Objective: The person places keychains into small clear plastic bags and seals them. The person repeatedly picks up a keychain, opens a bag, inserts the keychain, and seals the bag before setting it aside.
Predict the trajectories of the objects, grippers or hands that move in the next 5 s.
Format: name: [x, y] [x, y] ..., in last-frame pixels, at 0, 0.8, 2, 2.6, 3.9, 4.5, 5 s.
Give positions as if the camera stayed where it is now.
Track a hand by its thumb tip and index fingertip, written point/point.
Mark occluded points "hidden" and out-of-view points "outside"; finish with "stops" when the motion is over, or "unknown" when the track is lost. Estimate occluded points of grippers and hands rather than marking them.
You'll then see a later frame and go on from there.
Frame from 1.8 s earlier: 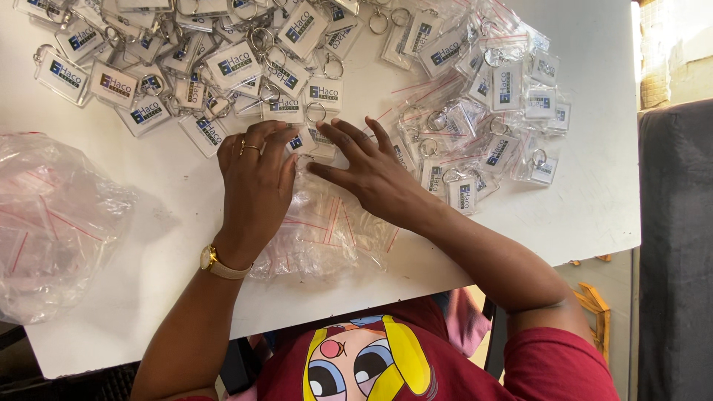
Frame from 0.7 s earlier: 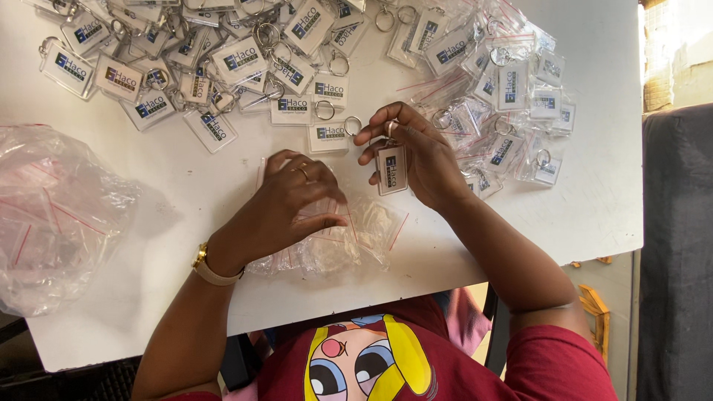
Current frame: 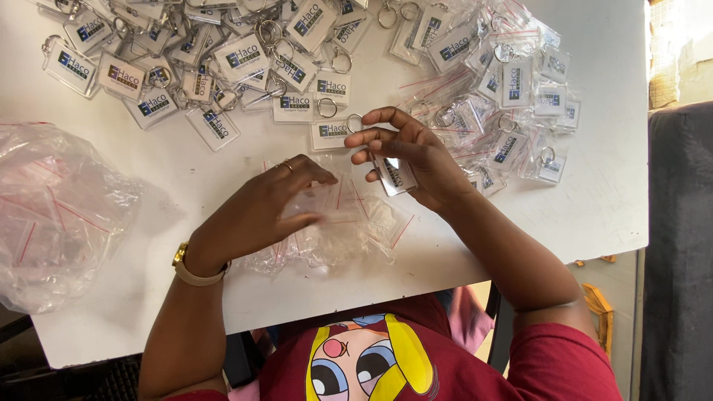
clear acrylic Haco keychain: [394, 173] [382, 180] [382, 176] [382, 177] [380, 188] [398, 175] [384, 190]
small clear zip bag: [325, 200] [334, 185] [350, 190] [348, 191] [354, 192] [366, 214] [368, 221]
left hand: [323, 219]/[333, 183] [324, 182]/[326, 164] [340, 195]/[354, 186] [335, 184]/[342, 182] [354, 214]/[362, 204] [357, 208]/[354, 210] [357, 215]/[357, 215]
right hand: [375, 144]/[364, 120] [349, 186]/[350, 182] [345, 196]/[355, 185] [352, 188]/[351, 186] [349, 215]/[360, 185] [420, 143]/[398, 136] [413, 181]/[391, 170]

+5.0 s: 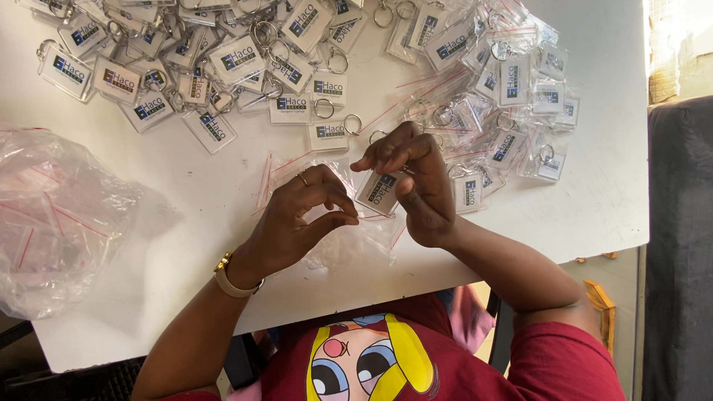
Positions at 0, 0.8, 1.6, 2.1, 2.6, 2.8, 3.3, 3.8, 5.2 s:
clear acrylic Haco keychain: [381, 189] [373, 197] [356, 201] [339, 193] [342, 189] [344, 191] [345, 190] [338, 188] [346, 184]
small clear zip bag: [365, 221] [364, 220] [358, 205] [339, 193] [342, 189] [344, 191] [345, 190] [338, 188] [346, 184]
left hand: [354, 215]/[355, 215] [357, 217]/[358, 217] [347, 206]/[350, 209] [325, 193]/[324, 199] [335, 185]/[329, 186] [338, 189]/[334, 189] [337, 190]/[335, 192] [323, 179]/[322, 185] [329, 185]/[325, 183]
right hand: [410, 181]/[388, 169] [401, 206]/[382, 186] [380, 189]/[346, 168] [348, 197]/[352, 184] [348, 188]/[353, 180] [350, 188]/[354, 181] [351, 187]/[354, 184] [348, 184]/[353, 179] [359, 184]/[370, 183]

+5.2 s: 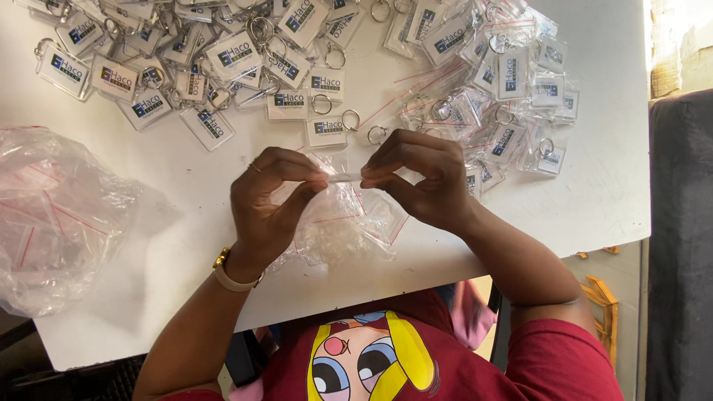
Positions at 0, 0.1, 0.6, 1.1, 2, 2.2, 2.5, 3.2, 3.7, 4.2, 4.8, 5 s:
clear acrylic Haco keychain: [344, 179] [341, 182] [403, 157] [558, 80] hidden hidden hidden hidden hidden hidden hidden hidden
small clear zip bag: [344, 179] [341, 182] [400, 148] [558, 77] hidden hidden hidden hidden hidden hidden hidden hidden
clear acrylic Haco keychain: [326, 131] [326, 131] [326, 131] [326, 131] [326, 131] [326, 131] [333, 133] [376, 157] [364, 203] [389, 181] [386, 179] [381, 176]
small clear zip bag: hidden hidden hidden hidden hidden hidden [293, 178] [324, 169] [324, 186] [337, 178] [320, 190] [318, 190]
left hand: [328, 181]/[323, 179] [319, 177]/[316, 179] [300, 165]/[293, 146] [296, 148]/[287, 133] [266, 142]/[245, 123] [294, 150]/[276, 127] [307, 164]/[264, 165] [312, 155]/[305, 161] [339, 183]/[324, 182] [328, 172]/[322, 173] [337, 185]/[322, 183] [335, 182]/[320, 182]
right hand: [358, 179]/[368, 178] [356, 178]/[366, 179] [432, 120]/[423, 121] [599, 34]/[579, 53] [344, 163]/[333, 137] [342, 158]/[334, 125] [341, 147]/[335, 122] [359, 167]/[372, 156] [330, 190]/[330, 176] [343, 172]/[346, 170] [346, 175]/[352, 151] [366, 178]/[370, 157]

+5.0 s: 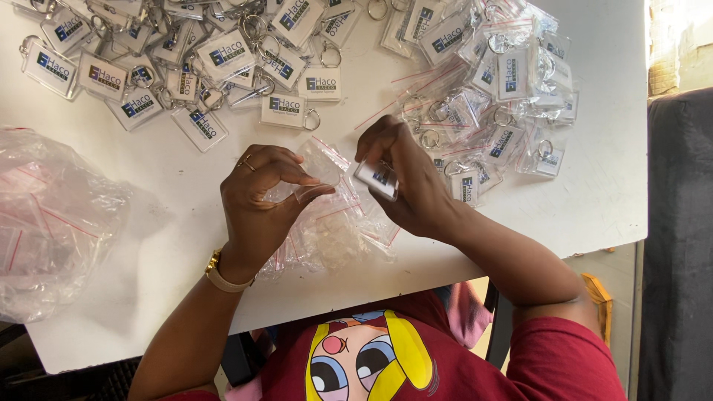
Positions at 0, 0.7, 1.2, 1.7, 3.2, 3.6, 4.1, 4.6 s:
clear acrylic Haco keychain: [378, 179] [343, 175] [331, 180] [327, 186] [329, 181] [337, 189] [339, 176] [316, 188]
small clear zip bag: [313, 192] [313, 187] [325, 183] [328, 186] [329, 181] [338, 189] [340, 176] [316, 189]
left hand: [331, 184]/[316, 184] [323, 172]/[320, 173] [326, 175]/[328, 172] [336, 188]/[335, 180] [314, 180]/[311, 165] [330, 188]/[328, 188] [315, 181]/[313, 180] [296, 187]/[295, 189]
right hand: [363, 181]/[366, 159] [364, 161]/[356, 166] [355, 175]/[349, 176] [340, 187]/[339, 178] [355, 176]/[350, 180] [347, 184]/[343, 187] [363, 171]/[362, 170] [339, 189]/[338, 179]

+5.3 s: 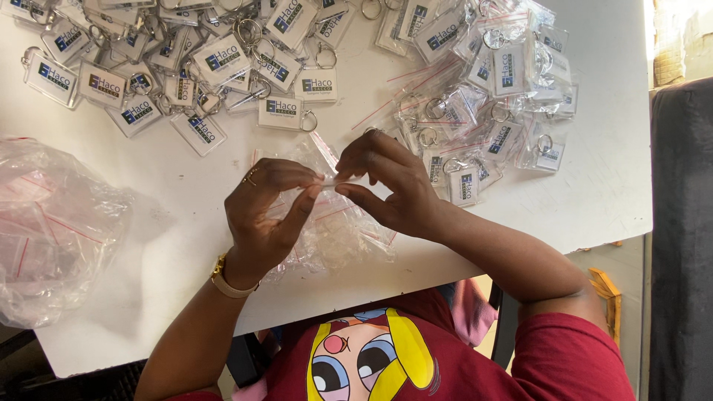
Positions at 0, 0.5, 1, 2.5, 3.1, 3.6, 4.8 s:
small clear zip bag: [329, 183] [330, 192] [330, 185] [541, 11] stops
clear acrylic Haco keychain: [280, 113] [280, 113] [280, 113] [282, 124] [278, 141] [260, 148] hidden
clear acrylic Haco keychain: [222, 59] [222, 59] [222, 59] [246, 95] [245, 105] [272, 114] [276, 116]
left hand: [320, 183]/[316, 187] [328, 193]/[322, 199] [317, 183]/[315, 185] [280, 138]/[277, 113] [300, 155]/[264, 130] [279, 135]/[268, 134] [287, 137]/[257, 94]
right hand: [334, 186]/[339, 181] [334, 194]/[338, 193] [342, 185]/[352, 183] [386, 99]/[390, 99] [343, 145]/[348, 142] [343, 152]/[346, 150] [340, 169]/[330, 157]

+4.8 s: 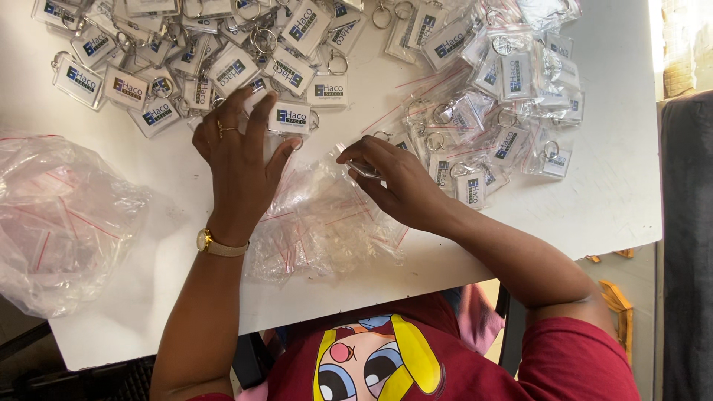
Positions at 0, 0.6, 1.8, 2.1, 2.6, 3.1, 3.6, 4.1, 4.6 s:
clear acrylic Haco keychain: hidden [280, 134] [345, 129] [347, 131] [352, 135] [332, 180] [336, 192] [344, 202] [372, 188]
clear acrylic Haco keychain: [290, 118] [329, 120] hidden hidden [408, 140] [373, 177] [377, 186] [367, 187] [369, 176]
clear acrylic Haco keychain: [211, 132] [211, 132] [215, 131] [206, 136] [249, 155] [318, 172] [311, 198] [308, 192] [301, 188]
left hand: [300, 138]/[272, 98] [307, 142]/[286, 103] [239, 130]/[189, 124] [227, 140]/[187, 132] [255, 146]/[249, 146] [334, 192]/[327, 172] [343, 199]/[344, 185] [346, 207]/[324, 163] [283, 176]/[329, 160]
right hand: [350, 169]/[340, 158] [351, 170]/[341, 159] [363, 161]/[356, 133] [363, 149]/[363, 140] [370, 141]/[373, 134] [339, 180]/[345, 171] [338, 194]/[343, 169] [345, 194]/[338, 193] [356, 186]/[338, 183]

